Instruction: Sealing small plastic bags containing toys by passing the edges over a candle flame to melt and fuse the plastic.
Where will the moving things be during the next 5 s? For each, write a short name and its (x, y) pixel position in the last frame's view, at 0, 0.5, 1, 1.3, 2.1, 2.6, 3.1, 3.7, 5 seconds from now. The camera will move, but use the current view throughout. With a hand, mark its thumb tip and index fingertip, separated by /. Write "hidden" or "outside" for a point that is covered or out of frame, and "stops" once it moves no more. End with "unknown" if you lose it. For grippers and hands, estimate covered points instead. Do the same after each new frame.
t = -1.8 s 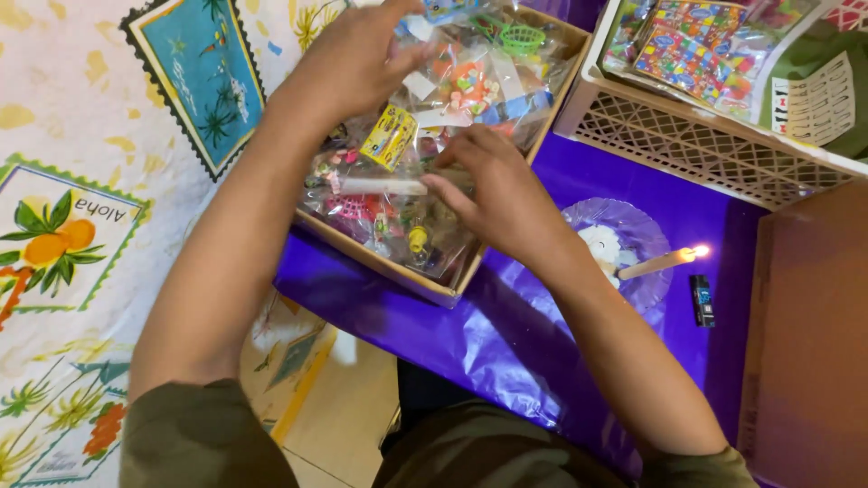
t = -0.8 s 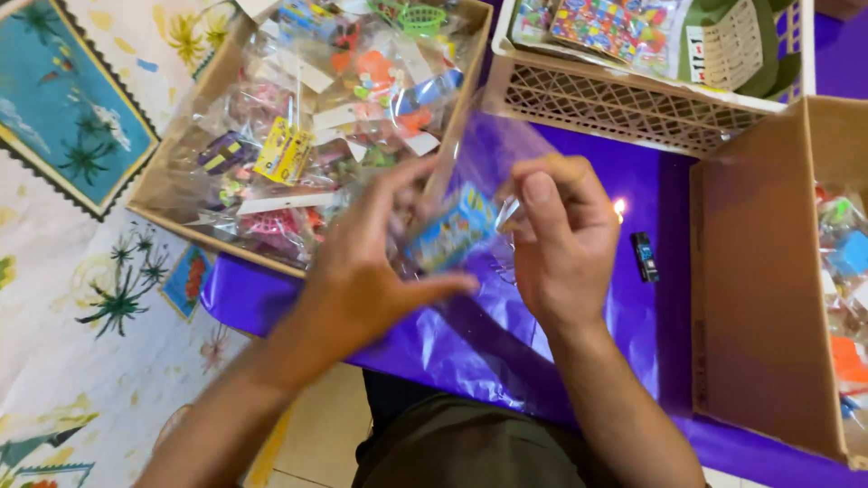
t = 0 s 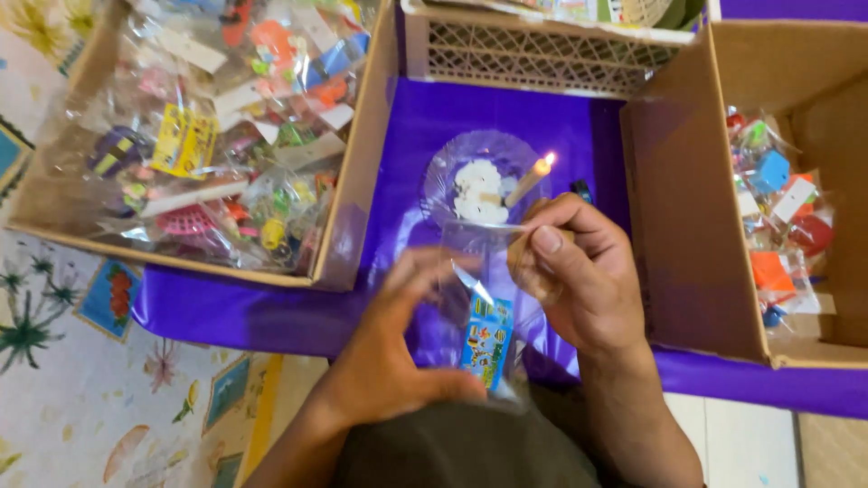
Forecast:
clear plastic bag with small blue toy box and white header card: (486, 336) (509, 367) (498, 344) stops
left hand: (480, 388)/(472, 277) (496, 294)/(500, 271) (490, 283)/(493, 274) (491, 290)/(494, 280) (478, 281)/(486, 280) (478, 287)/(482, 289) (470, 294)/(484, 289) (468, 298)/(489, 286) (465, 301)/(476, 290)
right hand: (542, 236)/(531, 240) (531, 285)/(528, 282) (521, 285)/(518, 274) (517, 285)/(512, 277) (514, 290)/(510, 281) (519, 291)/(513, 290) (521, 296)/(514, 293) (538, 294)/(509, 289) (543, 288)/(538, 277)

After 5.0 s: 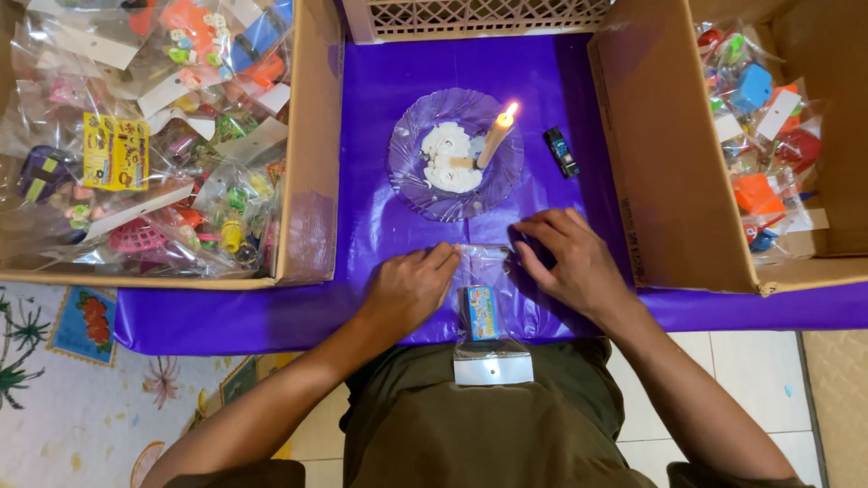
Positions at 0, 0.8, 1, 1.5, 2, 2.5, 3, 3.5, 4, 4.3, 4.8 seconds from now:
clear plastic bag with small blue toy box and white header card: (481, 312) (486, 310) (486, 313) (488, 310) (487, 307) (483, 305) (479, 309) (478, 310) (467, 309) (445, 317) (435, 317)
left hand: (445, 269)/(455, 256) (458, 249)/(456, 246) (459, 249)/(455, 244) (460, 252)/(454, 255) (456, 262)/(456, 259) (454, 260)/(457, 256) (444, 266)/(468, 246) (435, 268)/(451, 252) (415, 274)/(433, 255) (384, 298)/(403, 267) (394, 282)/(419, 257)
right hand: (522, 244)/(515, 233) (495, 249)/(492, 241) (496, 253)/(495, 243) (498, 251)/(494, 248) (500, 251)/(497, 253) (501, 258)/(488, 251) (510, 260)/(488, 251) (531, 262)/(507, 256) (511, 264)/(489, 255) (486, 261)/(457, 258) (462, 261)/(444, 258)

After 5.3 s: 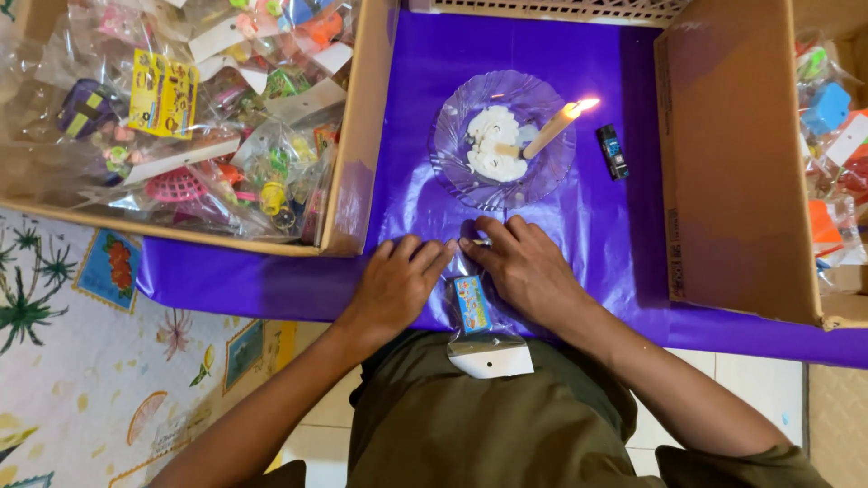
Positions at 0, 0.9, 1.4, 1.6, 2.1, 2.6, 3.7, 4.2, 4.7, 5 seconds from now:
clear plastic bag with small blue toy box and white header card: (472, 304) (472, 305) (474, 303) (474, 303) (475, 308) (476, 308) (525, 261) (525, 223) (529, 198) (524, 194)
left hand: (435, 270)/(450, 253) (406, 286)/(433, 251) (411, 290)/(432, 253) (411, 290)/(432, 252) (424, 283)/(436, 254) (467, 251)/(460, 246) (509, 216)/(510, 205) (508, 167)/(505, 160) (499, 135)/(503, 136) (497, 127)/(499, 131)
right hand: (486, 252)/(463, 246) (516, 257)/(484, 244) (495, 253)/(456, 240) (479, 253)/(443, 247) (515, 264)/(489, 246) (490, 253)/(492, 247) (560, 212)/(563, 216) (571, 176)/(573, 178) (578, 143)/(581, 146) (576, 135)/(585, 146)

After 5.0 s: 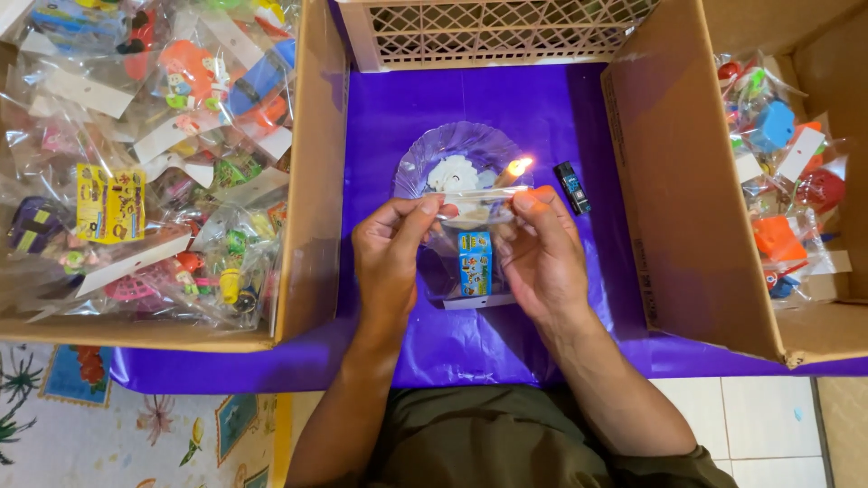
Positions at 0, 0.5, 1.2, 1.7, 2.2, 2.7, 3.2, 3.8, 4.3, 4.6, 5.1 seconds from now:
clear plastic bag with small blue toy box and white header card: (475, 260) (472, 247) (473, 240) (478, 238) (493, 235) (506, 233) (527, 230) (550, 232) (573, 238) (573, 238) (557, 234)
left hand: (439, 201)/(442, 201) (425, 189)/(432, 196) (425, 180)/(432, 191) (431, 178)/(439, 186) (445, 176)/(453, 184) (463, 176)/(470, 180) (488, 170)/(494, 183) (520, 167)/(519, 187) (554, 172)/(550, 195) (555, 169)/(550, 193) (530, 170)/(532, 185)
right hand: (518, 197)/(528, 207) (513, 185)/(528, 203) (509, 175)/(520, 198) (514, 170)/(527, 195) (528, 170)/(547, 200) (544, 169)/(564, 198) (569, 170)/(586, 198) (598, 176)/(608, 198) (628, 184)/(631, 199) (626, 186)/(627, 198) (615, 180)/(619, 196)

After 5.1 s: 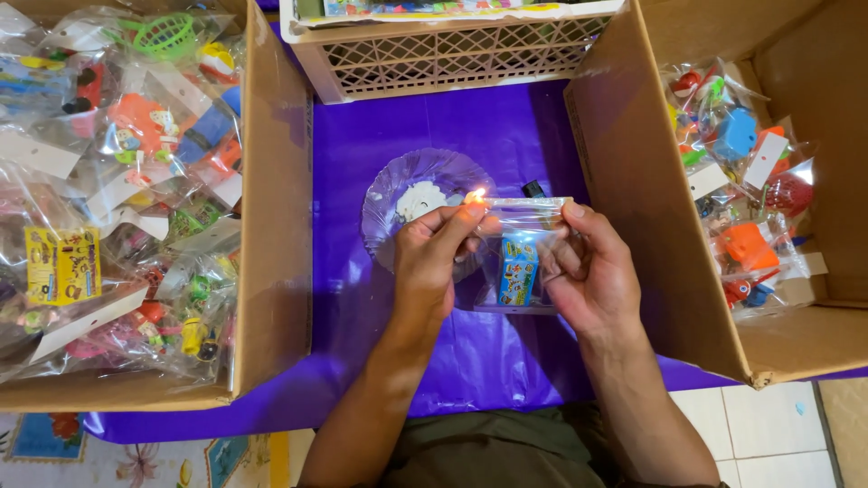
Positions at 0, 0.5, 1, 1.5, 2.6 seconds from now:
clear plastic bag with small blue toy box and white header card: (517, 266) (497, 264) (477, 266) (459, 271) (406, 321)
left hand: (482, 206)/(487, 219) (459, 204)/(465, 217) (436, 206)/(445, 216) (414, 213)/(422, 222) (374, 295)/(368, 295)
right hand: (571, 208)/(577, 223) (546, 205)/(559, 225) (520, 203)/(536, 225) (496, 208)/(517, 233) (460, 332)/(465, 282)

